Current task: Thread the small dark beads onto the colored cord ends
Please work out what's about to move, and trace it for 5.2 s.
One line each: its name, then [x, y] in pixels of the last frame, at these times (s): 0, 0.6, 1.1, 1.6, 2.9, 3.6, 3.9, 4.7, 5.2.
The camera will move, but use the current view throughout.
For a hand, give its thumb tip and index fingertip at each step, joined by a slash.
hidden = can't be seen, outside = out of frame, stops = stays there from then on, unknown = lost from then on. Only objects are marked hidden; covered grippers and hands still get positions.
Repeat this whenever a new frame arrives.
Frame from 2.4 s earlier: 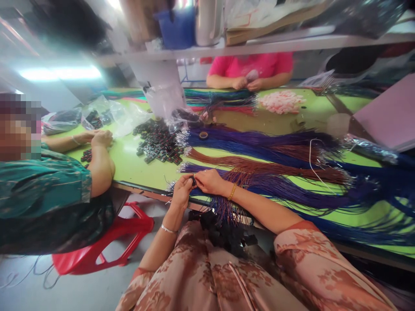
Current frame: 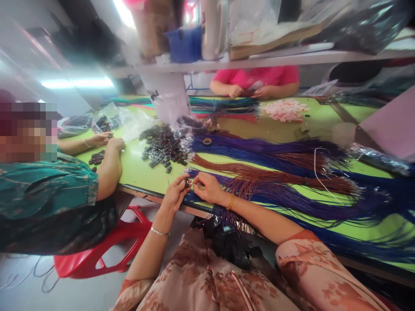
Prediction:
thin blue cord: [193, 182] [193, 184] [193, 188] [201, 191] hidden hidden hidden hidden hidden
thin purple cord: hidden hidden hidden [203, 170] [198, 181] [197, 181] [204, 183] [204, 182] hidden
thin brown cord: hidden hidden hidden hidden hidden hidden [200, 162] [190, 155] [200, 176]
right hand: [195, 185]/[196, 187] [194, 188]/[194, 190] [193, 187]/[194, 189] [205, 171]/[204, 172] [197, 182]/[201, 186] [197, 185]/[199, 188] [201, 167]/[201, 168] [192, 157]/[190, 158] [200, 178]/[202, 181]

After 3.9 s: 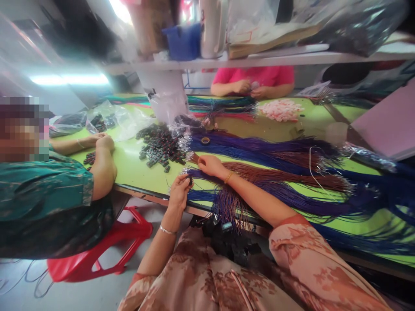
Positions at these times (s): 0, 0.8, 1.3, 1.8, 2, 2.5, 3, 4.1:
small black connector bead: [191, 181] [191, 182] [192, 179] [195, 180] [194, 181] [208, 209] hidden hidden
thin brown cord: [198, 162] [188, 155] [199, 176] [199, 178] [197, 180] hidden hidden hidden
left hand: [190, 179]/[187, 177] [191, 180]/[187, 177] [192, 178]/[190, 175] [195, 181]/[192, 176] [196, 183]/[192, 177] [217, 202]/[221, 197] [193, 187]/[196, 182] [180, 178]/[180, 173]
right hand: [199, 167]/[199, 168] [190, 157]/[189, 158] [198, 178]/[201, 181] [199, 180]/[202, 184] [199, 182]/[200, 185] [199, 176]/[200, 180] [196, 190]/[195, 190] [192, 185]/[194, 188]

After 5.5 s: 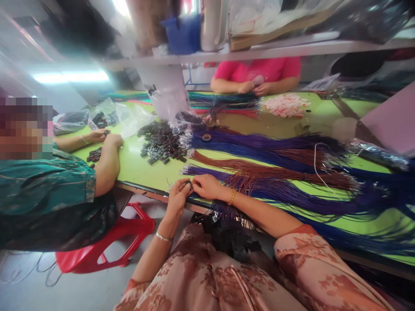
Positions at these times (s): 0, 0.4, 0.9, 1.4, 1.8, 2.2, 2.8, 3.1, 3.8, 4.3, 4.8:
thin blue cord: [193, 183] [201, 189] [201, 189] hidden hidden hidden hidden hidden hidden hidden hidden
thin purple cord: hidden [197, 167] [191, 167] [197, 179] [198, 180] [197, 181] hidden hidden hidden hidden hidden
thin brown cord: hidden hidden hidden hidden hidden hidden [201, 158] [203, 156] [198, 170] [200, 177] [199, 178]
left hand: [192, 184]/[189, 180] [190, 183]/[188, 179] [190, 181]/[188, 178] [192, 180]/[192, 175] [193, 180]/[194, 176] [195, 180]/[194, 177] [196, 176]/[194, 174] [196, 177]/[195, 175] [194, 177]/[194, 174] [195, 177]/[194, 174] [197, 179]/[196, 175]
right hand: [194, 182]/[195, 186] [198, 165]/[198, 166] [192, 166]/[192, 169] [198, 180]/[199, 181] [199, 183]/[198, 183] [198, 183]/[197, 184] [203, 160]/[203, 159] [204, 156]/[204, 156] [198, 171]/[199, 174] [200, 178]/[203, 180] [200, 179]/[201, 181]

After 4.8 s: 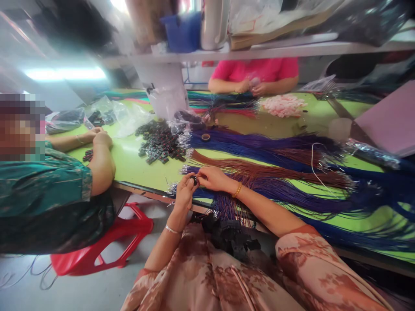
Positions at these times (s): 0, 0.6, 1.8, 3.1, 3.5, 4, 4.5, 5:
small black connector bead: hidden hidden [169, 164] [174, 176] [178, 178] [180, 180] [184, 181] [186, 183]
thin blue cord: hidden hidden hidden hidden hidden [196, 189] [192, 180] [192, 183]
left hand: [196, 179]/[195, 175] [244, 237]/[255, 231] [171, 165]/[170, 160] [177, 177]/[175, 172] [180, 178]/[178, 174] [179, 179]/[177, 175] [183, 180]/[182, 175] [185, 181]/[186, 175]
right hand: [199, 178]/[200, 180] [202, 179]/[202, 180] [198, 188]/[200, 189] [200, 188]/[202, 190] [202, 177]/[205, 179] [198, 189]/[199, 188] [193, 181]/[195, 183] [196, 185]/[196, 187]

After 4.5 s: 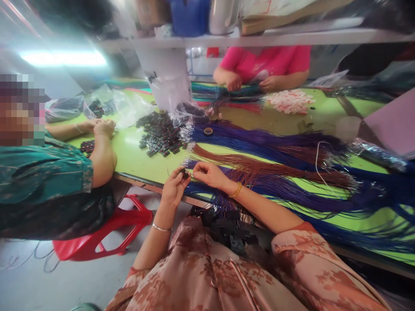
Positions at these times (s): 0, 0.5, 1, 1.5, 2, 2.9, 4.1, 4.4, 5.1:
thin blue cord: [193, 174] [193, 177] [193, 177] [193, 180] [201, 183] hidden hidden hidden hidden
thin purple cord: hidden hidden hidden hidden [202, 163] [196, 173] [196, 174] hidden hidden
left hand: [183, 173]/[183, 168] [186, 175]/[187, 168] [190, 176]/[189, 171] [190, 177]/[188, 174] [188, 174]/[187, 171] [189, 174]/[189, 169] stops
right hand: [193, 175]/[195, 177] [197, 179]/[197, 181] [196, 180]/[196, 183] [194, 178]/[195, 181] [203, 162]/[203, 163] [198, 175]/[197, 175] [197, 171]/[197, 174] [197, 156]/[197, 158] [197, 155]/[197, 156]

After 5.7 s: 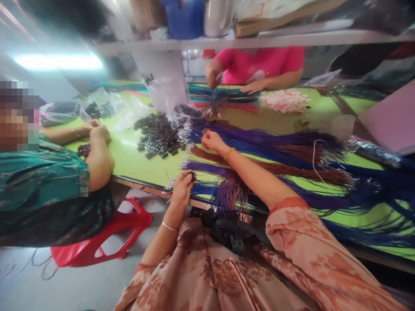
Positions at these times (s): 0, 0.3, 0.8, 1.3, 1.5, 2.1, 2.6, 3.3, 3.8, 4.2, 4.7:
small black connector bead: hidden hidden hidden hidden hidden hidden hidden hidden hidden [165, 159] [177, 167]
thin brown cord: [202, 141] [195, 141] [199, 170] [200, 172] [198, 175] [200, 173] [199, 175] hidden hidden hidden hidden
left hand: [192, 174]/[190, 172] [192, 175]/[190, 172] [193, 173]/[191, 168] [195, 174]/[193, 170] [195, 174]/[192, 170] [193, 174]/[191, 170] [196, 176]/[193, 172] [252, 236]/[259, 223] [168, 160]/[172, 155] [165, 162]/[166, 158] [179, 165]/[177, 162]
right hand: [203, 141]/[202, 143] [196, 142]/[196, 144] [200, 171]/[202, 174] [200, 174]/[201, 176] [199, 176]/[199, 177] [200, 174]/[203, 177] [200, 176]/[200, 179] [200, 177]/[200, 179] [199, 179]/[198, 179] [197, 178]/[196, 179] [194, 177]/[194, 178]

